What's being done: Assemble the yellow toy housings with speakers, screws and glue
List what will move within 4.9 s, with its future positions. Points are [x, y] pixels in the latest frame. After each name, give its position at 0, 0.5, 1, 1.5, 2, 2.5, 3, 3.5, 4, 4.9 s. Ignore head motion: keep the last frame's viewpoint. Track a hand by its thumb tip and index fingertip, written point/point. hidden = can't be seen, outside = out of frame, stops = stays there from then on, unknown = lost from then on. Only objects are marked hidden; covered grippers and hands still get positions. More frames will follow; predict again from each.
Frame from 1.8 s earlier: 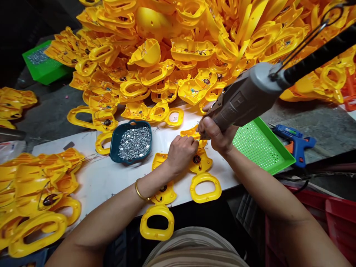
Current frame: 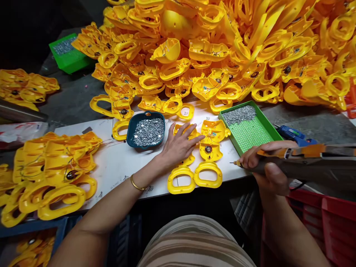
grey electric screwdriver: [309, 165] [317, 197] [325, 206] [295, 196] [268, 193] [269, 187] [271, 184] [289, 153] [277, 140] [281, 167]
left hand: [195, 145]/[204, 138] [157, 134]/[155, 129] [152, 128]/[150, 128] [201, 172]/[201, 168] [210, 180]/[206, 179] [212, 182]/[211, 171] [213, 179]/[210, 181] [221, 191]/[222, 171] [217, 192]/[223, 174] [220, 171]/[222, 167]
right hand: [265, 164]/[267, 150] [285, 194]/[288, 177] [274, 195]/[278, 178] [295, 203]/[284, 178] [260, 203]/[250, 182] [259, 195]/[253, 177] [254, 192]/[249, 175] [257, 150]/[255, 142] [239, 143]/[241, 135] [294, 174]/[279, 160]

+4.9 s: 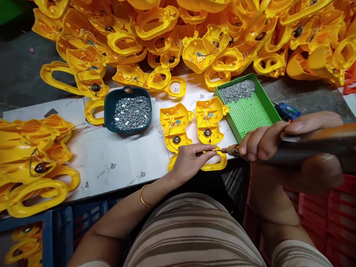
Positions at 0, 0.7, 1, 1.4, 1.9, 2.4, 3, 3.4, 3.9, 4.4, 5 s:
grey electric screwdriver: [306, 148] [300, 148] [296, 147] [291, 118] [280, 119] [295, 113] [298, 133] [289, 146] [269, 165] [258, 160] [257, 158]
left hand: [215, 153]/[217, 149] [213, 154]/[217, 157] [214, 155]/[214, 158] [220, 175]/[222, 154] [213, 170]/[221, 155] [211, 173]/[217, 161] [146, 112]/[137, 106] [136, 105]/[132, 104] [197, 156]/[197, 157] [199, 159]/[200, 160] [199, 159]/[200, 158]
right hand: [328, 158]/[302, 139] [288, 155]/[271, 144] [283, 160]/[266, 140] [257, 122]/[254, 111] [240, 125]/[239, 118] [234, 130]/[233, 113] [295, 143]/[282, 125] [266, 163]/[252, 135] [276, 182]/[254, 155] [256, 170]/[238, 147] [243, 173]/[233, 150]

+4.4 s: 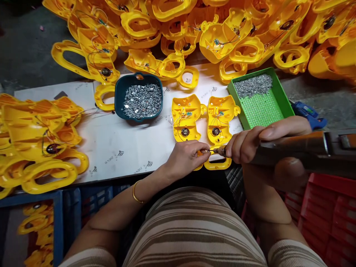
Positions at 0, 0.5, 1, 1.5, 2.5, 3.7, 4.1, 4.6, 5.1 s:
grey electric screwdriver: [298, 152] [293, 151] [297, 150] [298, 130] [285, 108] [273, 146] [269, 147] [248, 147] [246, 147]
left hand: [208, 153]/[209, 153] [208, 152]/[209, 152] [211, 153]/[211, 157] [224, 171]/[224, 155] [217, 166]/[229, 156] [156, 106]/[155, 101] [150, 99]/[151, 98] [191, 149]/[193, 146] [193, 151]/[195, 137]
right hand: [293, 163]/[271, 138] [275, 166]/[260, 142] [289, 167]/[268, 143] [272, 136]/[266, 118] [218, 135]/[217, 121] [269, 155]/[259, 136] [266, 160]/[256, 138] [258, 162]/[243, 135] [245, 164]/[233, 139]

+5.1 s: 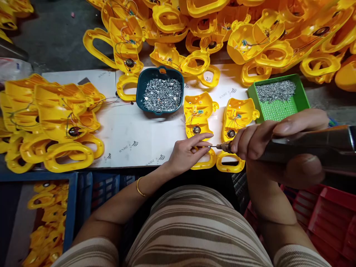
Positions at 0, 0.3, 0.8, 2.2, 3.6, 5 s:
grey electric screwdriver: [303, 148] [302, 147] [297, 128] [315, 121] hidden hidden
yellow toy housing with speaker: [199, 130] [199, 130] [199, 130] [208, 132] stops
left hand: [209, 149]/[212, 135] [210, 148]/[215, 135] [211, 170]/[212, 155] [209, 172]/[217, 166] [204, 158]/[206, 153] [209, 162]/[208, 148]
right hand: [304, 165]/[283, 139] [293, 158]/[277, 141] [264, 138]/[259, 120] [245, 135]/[238, 116] unknown

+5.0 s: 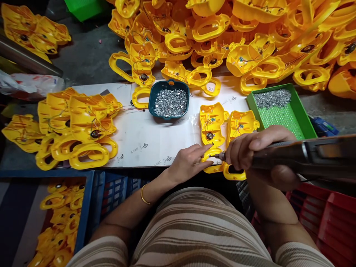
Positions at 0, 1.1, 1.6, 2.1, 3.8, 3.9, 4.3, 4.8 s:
grey electric screwdriver: [298, 157] [272, 119] [355, 142] outside outside stops
blue hot glue gun: [324, 128] [324, 128] [324, 128] [324, 128] hidden [343, 206] [285, 170] [278, 166]
yellow toy housing with speaker: [238, 141] [238, 141] [238, 141] [238, 141] [205, 147] [205, 147] [199, 148] [199, 148]
yellow toy housing with speaker: [212, 136] [210, 137] [212, 138] [208, 133] [195, 120] stops
left hand: [212, 161]/[212, 149] [215, 171]/[225, 163] [215, 173]/[226, 163] [228, 182]/[247, 175] [185, 165]/[200, 156] [192, 166]/[204, 154] [233, 160]/[231, 131] [233, 160]/[232, 132]
right hand: [277, 173]/[258, 149] [216, 136]/[215, 129] unknown

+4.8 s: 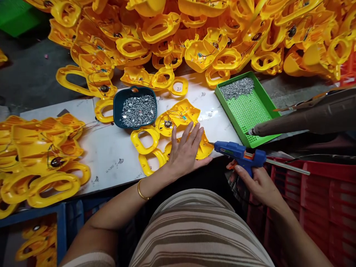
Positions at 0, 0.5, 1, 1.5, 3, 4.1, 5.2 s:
blue hot glue gun: [242, 156] [242, 154] [242, 154] [249, 156] [221, 119] hidden [295, 132]
left hand: [211, 157]/[205, 129] [211, 157]/[205, 129] [211, 157]/[205, 130] [206, 161]/[200, 134] [201, 125]/[193, 99] [198, 122]/[189, 97] [178, 166]/[162, 141]
right hand: [235, 167]/[229, 168] [236, 166]/[239, 176] [236, 166]/[246, 179] [244, 168]/[238, 174] [216, 126]/[216, 137] unknown

